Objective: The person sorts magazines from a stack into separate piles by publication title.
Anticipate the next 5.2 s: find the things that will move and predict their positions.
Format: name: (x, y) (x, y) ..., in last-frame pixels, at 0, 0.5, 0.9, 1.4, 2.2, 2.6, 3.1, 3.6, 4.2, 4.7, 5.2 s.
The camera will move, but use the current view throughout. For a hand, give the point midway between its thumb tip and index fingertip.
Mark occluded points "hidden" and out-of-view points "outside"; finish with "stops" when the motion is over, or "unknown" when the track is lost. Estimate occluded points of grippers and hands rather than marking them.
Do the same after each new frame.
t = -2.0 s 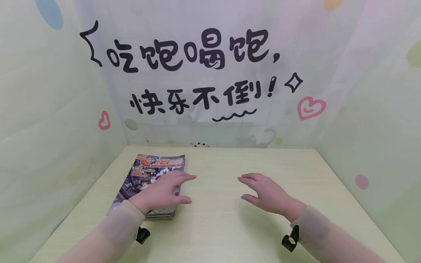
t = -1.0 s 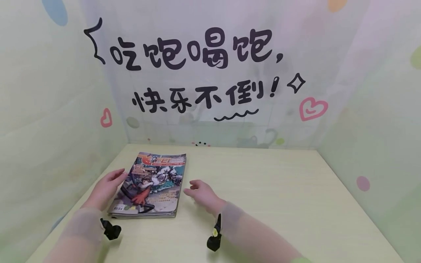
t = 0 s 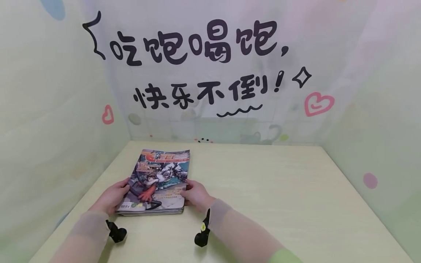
stack of magazines: (157, 186) (179, 184) (199, 184) (217, 184) (227, 184) (231, 184) stops
comic magazine with orange title: (158, 180) (180, 179) (199, 178) (217, 178) (227, 178) (230, 179) stops
left hand: (126, 180) (147, 181) (167, 180) (184, 179) (195, 180) (198, 180) (198, 180) (198, 182) (198, 183) (199, 182) (203, 185)
right hand: (176, 185) (198, 185) (218, 184) (235, 186) (247, 187) stops

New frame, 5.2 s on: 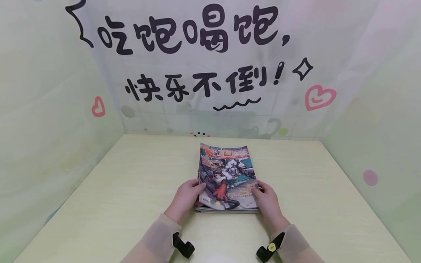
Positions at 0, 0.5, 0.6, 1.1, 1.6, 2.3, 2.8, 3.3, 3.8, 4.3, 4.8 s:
comic magazine with orange title: (228, 175) (226, 172) (226, 171) (228, 172) (227, 174) (244, 168) (273, 167) (286, 174) stops
left hand: (199, 183) (196, 183) (196, 183) (197, 183) (193, 179) (210, 175) (241, 172) (258, 176) (271, 185) (267, 186) (254, 174)
right hand: (247, 183) (247, 182) (248, 180) (248, 182) (249, 185) (267, 180) (294, 177) (306, 184) (312, 183) (316, 184) (291, 174)

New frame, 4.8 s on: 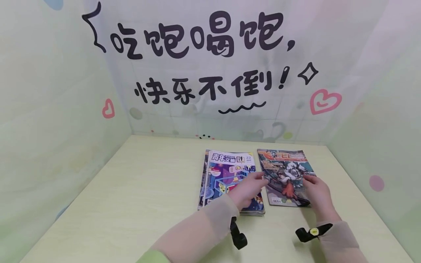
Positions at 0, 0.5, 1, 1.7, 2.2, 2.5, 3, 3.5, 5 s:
purple illustrated magazine: (233, 180) (233, 180) (233, 180) (232, 180) (233, 179) (233, 178) (233, 176) (233, 176) (175, 167)
left hand: (258, 176) (224, 171) (203, 179) (203, 184) (203, 183) (201, 184) (201, 183) (202, 183) (144, 175)
right hand: (295, 177) (260, 180) (250, 185) (250, 188) (250, 188) (249, 187) (250, 185) (251, 188) (187, 175)

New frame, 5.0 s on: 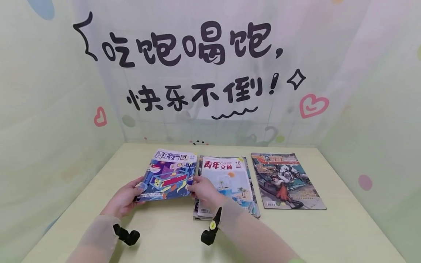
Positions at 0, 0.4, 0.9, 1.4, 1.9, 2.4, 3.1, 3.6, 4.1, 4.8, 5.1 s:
purple illustrated magazine: (169, 174) (161, 178) (157, 180) stops
left hand: (138, 182) (128, 186) (125, 189) (152, 182) (193, 187) (202, 187) (196, 189) stops
right hand: (182, 181) (172, 191) (166, 194) (180, 186) (222, 181) (239, 185) (243, 190) stops

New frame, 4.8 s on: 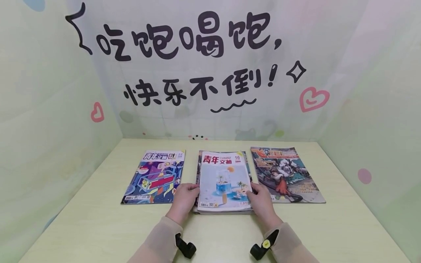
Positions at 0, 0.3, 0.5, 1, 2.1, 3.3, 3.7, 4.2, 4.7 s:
white magazine with red title: (225, 180) (225, 180) (226, 180) (225, 180) (224, 176) (217, 175) (188, 172) (158, 175) (155, 179)
left hand: (193, 187) (195, 187) (196, 184) (198, 183) (196, 182) (186, 183) (157, 182) (126, 185) (122, 189)
right hand: (242, 186) (242, 186) (242, 186) (242, 185) (242, 183) (234, 182) (205, 178) (175, 181) (169, 189)

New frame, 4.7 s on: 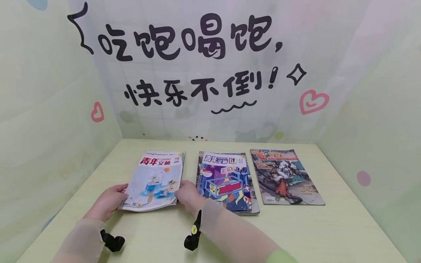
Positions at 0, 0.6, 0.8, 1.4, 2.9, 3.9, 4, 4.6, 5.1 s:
left hand: (121, 189) (139, 180) (157, 177) (192, 175) (195, 172) (193, 173) (194, 172) (195, 176) (194, 176)
right hand: (169, 190) (177, 188) (190, 182) (229, 172) (241, 171) (240, 174) stops

